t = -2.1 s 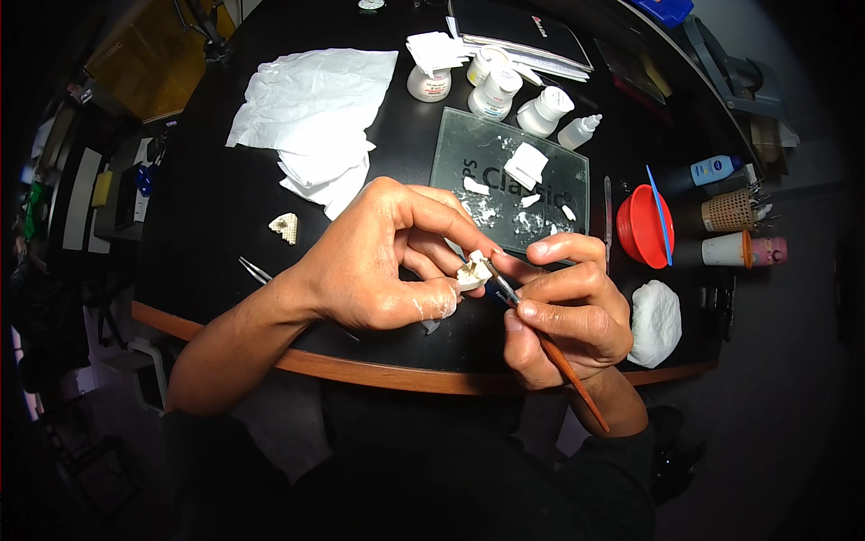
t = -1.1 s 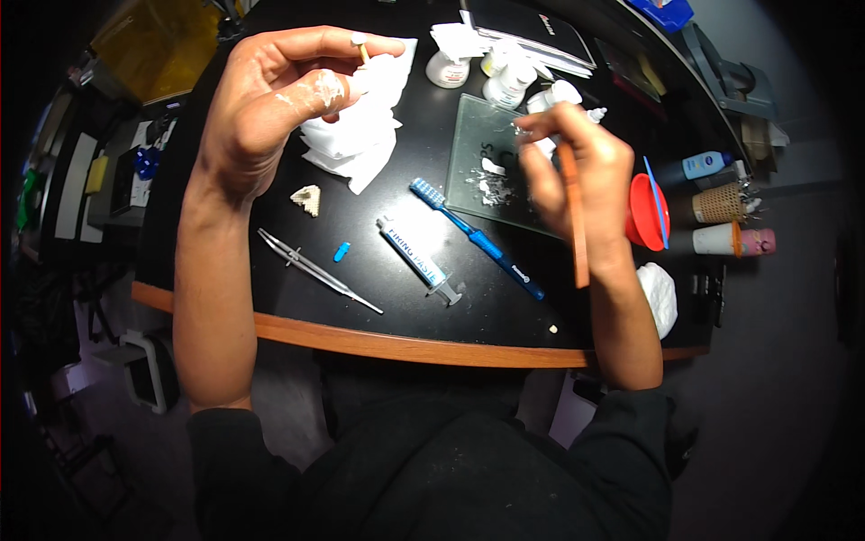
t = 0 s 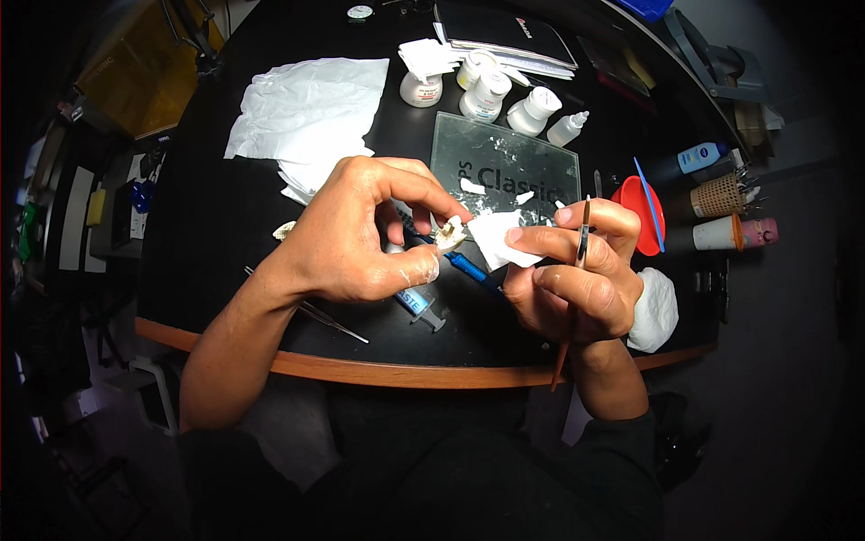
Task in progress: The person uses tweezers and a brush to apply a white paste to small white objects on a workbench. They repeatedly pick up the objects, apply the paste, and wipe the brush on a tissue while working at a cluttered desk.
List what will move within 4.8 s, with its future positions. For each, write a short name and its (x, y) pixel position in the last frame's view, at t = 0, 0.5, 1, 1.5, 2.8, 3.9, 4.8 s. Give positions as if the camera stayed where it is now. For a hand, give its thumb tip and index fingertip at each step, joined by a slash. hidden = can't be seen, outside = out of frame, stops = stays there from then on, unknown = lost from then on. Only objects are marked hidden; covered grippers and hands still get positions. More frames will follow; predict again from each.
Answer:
small folded white tissue: (501, 239) (484, 242) (483, 241) (486, 240) (488, 245) (488, 250) (491, 255)
right hand: (516, 250)/(544, 270) (506, 254)/(532, 274) (505, 251)/(526, 270) (505, 250)/(531, 268) (506, 257)/(532, 275) (492, 274)/(527, 285) (496, 275)/(530, 285)

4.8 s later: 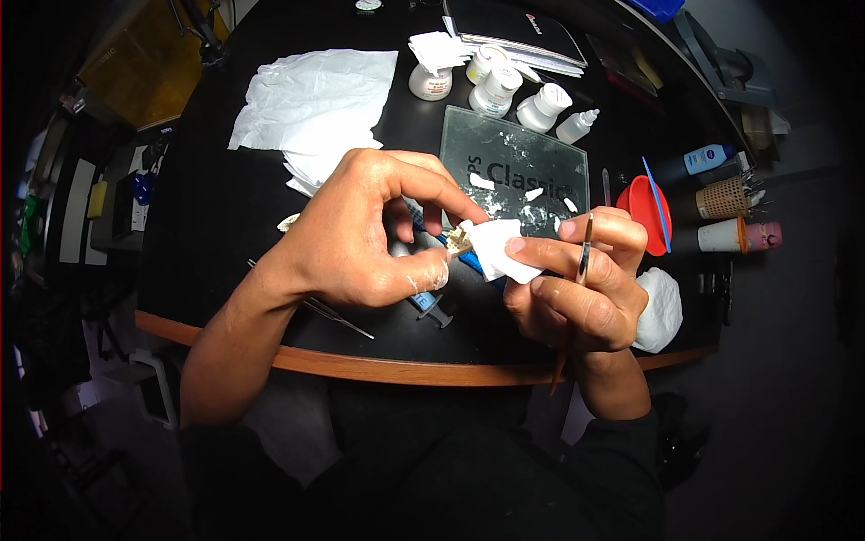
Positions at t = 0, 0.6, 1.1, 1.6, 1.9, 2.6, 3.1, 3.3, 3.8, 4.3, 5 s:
small white dental model with crown: (458, 239) (462, 234) (467, 236) (474, 257) (473, 263) (468, 246) (441, 195) (446, 199) (446, 199) (451, 206) (453, 209)
orange-handled brush: (577, 302) (586, 229) (602, 275) (569, 323) (568, 331) (610, 305) (548, 259) (555, 262) (566, 258) (561, 254) (558, 253)
small folded white tissue: (503, 250) (548, 157) (538, 165) stops
left hand: (434, 264)/(476, 225) (435, 259)/(476, 219) (441, 261)/(481, 222) (445, 284)/(485, 240) (443, 287)/(482, 247) (436, 275)/(480, 230) (412, 231)/(450, 178) (409, 240)/(450, 182) (414, 240)/(450, 181) (417, 249)/(453, 190) (416, 250)/(457, 192)
right hand: (506, 271)/(541, 282) (563, 176)/(569, 175) (586, 255)/(584, 195) (526, 297)/(543, 285) (519, 294)/(541, 298) (562, 265)/(584, 265) (505, 232)/(511, 225) (513, 231)/(518, 228) (516, 230)/(521, 228) (509, 228)/(511, 225) (503, 228)/(506, 222)

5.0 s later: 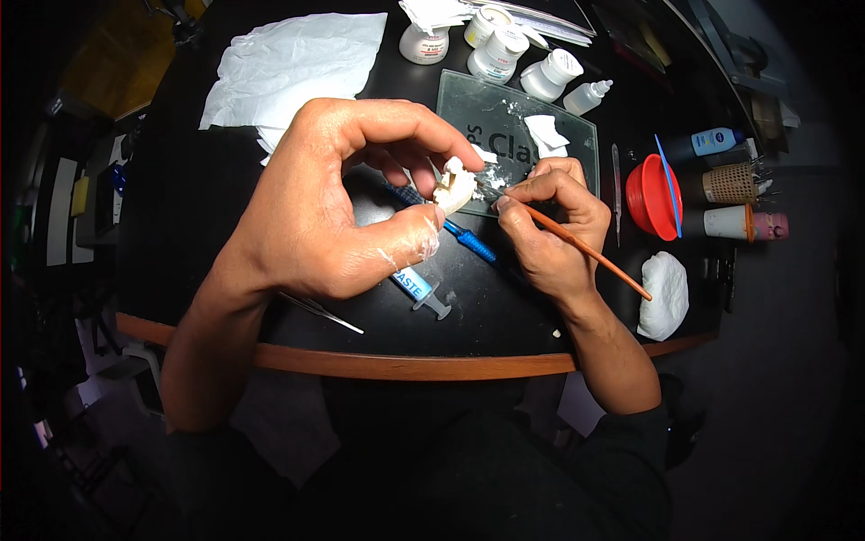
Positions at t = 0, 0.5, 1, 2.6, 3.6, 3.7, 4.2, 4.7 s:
small white dental model with crown: (454, 188) (458, 199) (497, 249) stops
orange-handled brush: (568, 237) (575, 237) (589, 328) (568, 330) (565, 338) (565, 333) stops
left hand: (409, 239)/(458, 168) (425, 240)/(466, 179) (479, 285)/(512, 218) (471, 286)/(506, 225) stops
right hand: (508, 207)/(511, 201) (521, 206)/(529, 205) (545, 292)/(572, 283) (520, 286)/(544, 290) (519, 293)/(542, 296) (518, 290)/(540, 293) (519, 286)/(541, 294) (529, 285)/(554, 293)

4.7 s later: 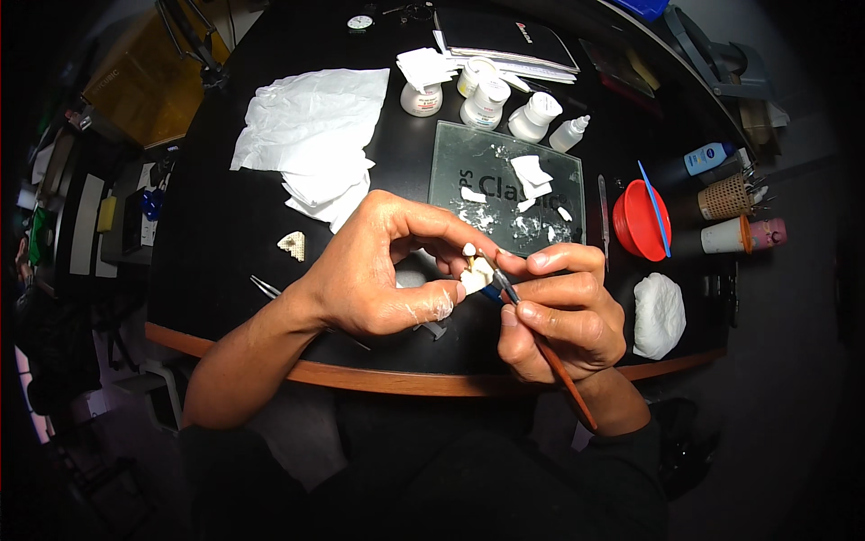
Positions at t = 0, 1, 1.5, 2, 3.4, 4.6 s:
small white dental model with crown: (476, 273) (435, 209) (437, 210) (464, 261) (466, 275) (461, 275)
orange-handled brush: (541, 342) (544, 269) (544, 267) (543, 332) (526, 341) (528, 341)
left hand: (454, 306)/(486, 253) (405, 245)/(440, 193) (403, 245)/(441, 197) (440, 285)/(473, 241) (444, 290)/(488, 256) (432, 291)/(478, 254)
right hand: (505, 303)/(519, 306) (498, 245)/(503, 243) (493, 243)/(500, 237) (506, 305)/(525, 293) (483, 313)/(498, 309) (488, 305)/(501, 304)

